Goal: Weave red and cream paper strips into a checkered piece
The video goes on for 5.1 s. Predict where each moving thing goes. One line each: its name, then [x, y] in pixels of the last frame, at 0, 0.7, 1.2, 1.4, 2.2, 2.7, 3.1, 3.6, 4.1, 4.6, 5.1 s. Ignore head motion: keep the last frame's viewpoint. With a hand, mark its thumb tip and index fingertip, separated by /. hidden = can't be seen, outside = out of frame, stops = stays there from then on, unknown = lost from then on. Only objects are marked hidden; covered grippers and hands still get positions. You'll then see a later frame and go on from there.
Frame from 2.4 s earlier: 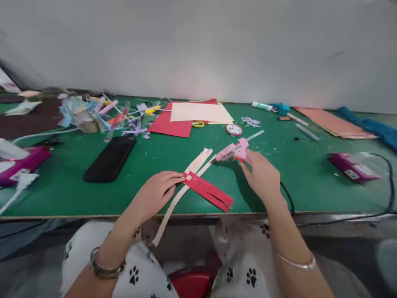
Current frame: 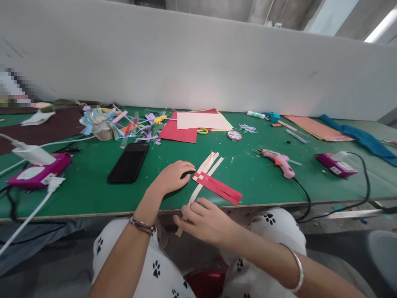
left hand: [188, 174]/[196, 173] [188, 187]/[200, 180] [199, 208]/[203, 184] [199, 209]/[202, 185] [198, 207]/[202, 186] [198, 206]/[201, 186] [199, 205]/[202, 185] stops
right hand: [185, 223]/[179, 220] [213, 170]/[212, 174] [214, 156]/[214, 162] [215, 157]/[215, 160] [219, 152]/[219, 154] [221, 153]/[222, 156] [222, 154]/[222, 158] [221, 157]/[222, 160] [219, 157]/[222, 160] [220, 158]/[224, 158] [227, 154]/[221, 155]

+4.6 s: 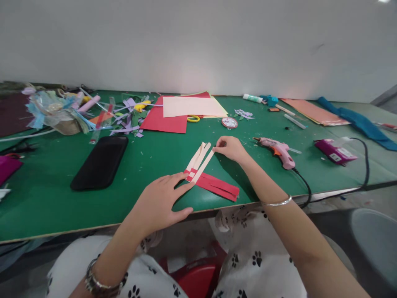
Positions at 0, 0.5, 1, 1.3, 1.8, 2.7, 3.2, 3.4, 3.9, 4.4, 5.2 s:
red and cream woven paper strips: [198, 175] [198, 174] [198, 174] [198, 174] [198, 173] [199, 172] [196, 157] [194, 146] [217, 143] [213, 143] [208, 155]
left hand: [188, 206]/[193, 185] [189, 205]/[193, 184] [189, 205]/[192, 183] [189, 205]/[192, 185] [190, 203]/[193, 184] [196, 179]/[190, 175] [190, 157]/[186, 158] [192, 146]/[185, 147] [218, 139]/[205, 133] [217, 153]/[205, 169] [213, 160]/[209, 185]
right hand: [213, 150]/[217, 150] [221, 146]/[214, 147] [207, 170]/[195, 178] [217, 161]/[202, 167] [225, 155]/[210, 159] [232, 153]/[223, 154] [232, 153]/[225, 155] [240, 147]/[230, 148] [233, 131]/[225, 143] [228, 133]/[220, 138] [215, 141]/[212, 152]

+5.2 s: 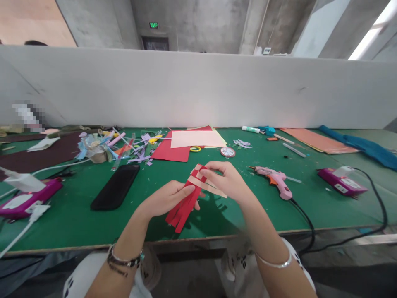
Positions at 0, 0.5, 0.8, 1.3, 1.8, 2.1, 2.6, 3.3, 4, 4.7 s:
red and cream woven paper strips: [196, 182] [195, 182] [192, 181] [191, 178] [195, 182] [196, 183] [194, 185] [189, 187] [186, 186] [187, 194]
left hand: [198, 186]/[198, 210] [193, 186]/[194, 202] [189, 182]/[190, 198] [193, 184]/[191, 193] [198, 191]/[196, 202] [197, 193]/[196, 203] [195, 194]/[194, 202] [189, 183]/[188, 188] [190, 188]/[191, 188] [186, 186]/[180, 194]
right hand: [201, 171]/[200, 180] [201, 172]/[200, 181] [197, 185]/[217, 183] [196, 181]/[217, 180] [192, 185]/[192, 187] [193, 184]/[193, 188] [192, 186]/[190, 191] [194, 189]/[211, 191] [200, 181]/[217, 188] [206, 182]/[202, 182]

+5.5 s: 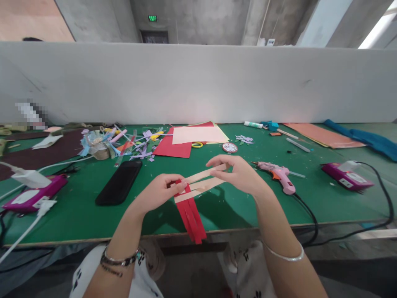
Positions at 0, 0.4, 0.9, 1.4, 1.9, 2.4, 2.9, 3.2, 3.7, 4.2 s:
left hand: [188, 184]/[183, 194] [188, 180]/[180, 191] [186, 177]/[181, 189] [193, 181]/[182, 195] [193, 182]/[183, 194] [188, 180]/[179, 191] [183, 178]/[176, 189] [180, 179]/[171, 189] [180, 178]/[172, 189] [183, 182]/[180, 188]
right hand: [213, 172]/[208, 170] [210, 174]/[206, 174] [205, 175]/[203, 171] [200, 177]/[197, 181] [207, 172]/[200, 176] [214, 163]/[207, 169] [217, 160]/[212, 164] [214, 164]/[213, 172] [215, 165]/[209, 165] [203, 171]/[203, 180]

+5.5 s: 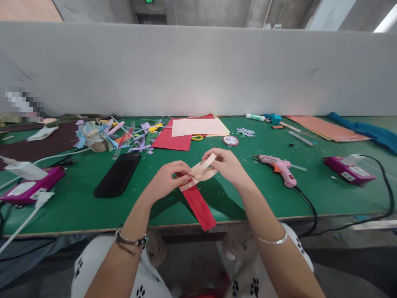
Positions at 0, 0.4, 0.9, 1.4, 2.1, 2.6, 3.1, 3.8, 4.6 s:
pink hot glue gun: [281, 167] [281, 167] [281, 167] [281, 167] [281, 167] [281, 167] [247, 164] [211, 160] [214, 162]
red and cream woven paper strips: [191, 182] [189, 181] [192, 182] [189, 191] [178, 184] [175, 187] [191, 192] stops
left hand: [191, 175]/[193, 180] [185, 175]/[189, 179] [186, 175]/[183, 180] [182, 187]/[175, 194] [171, 178]/[165, 186] [175, 178]/[169, 186] [184, 183]/[177, 191] [178, 184]/[177, 192] [179, 184]/[177, 193]
right hand: [211, 164]/[204, 162] [209, 162]/[205, 163] [212, 170]/[205, 172] [208, 166]/[205, 172] [249, 151]/[246, 152] [281, 182]/[295, 185] unknown

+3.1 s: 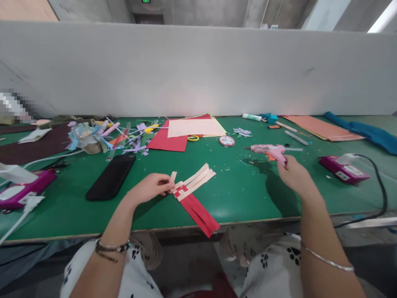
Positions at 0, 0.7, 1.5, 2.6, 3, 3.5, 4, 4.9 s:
pink hot glue gun: [242, 165] [205, 162] [208, 163] [226, 158] [232, 156] [242, 151] [267, 161] [267, 161]

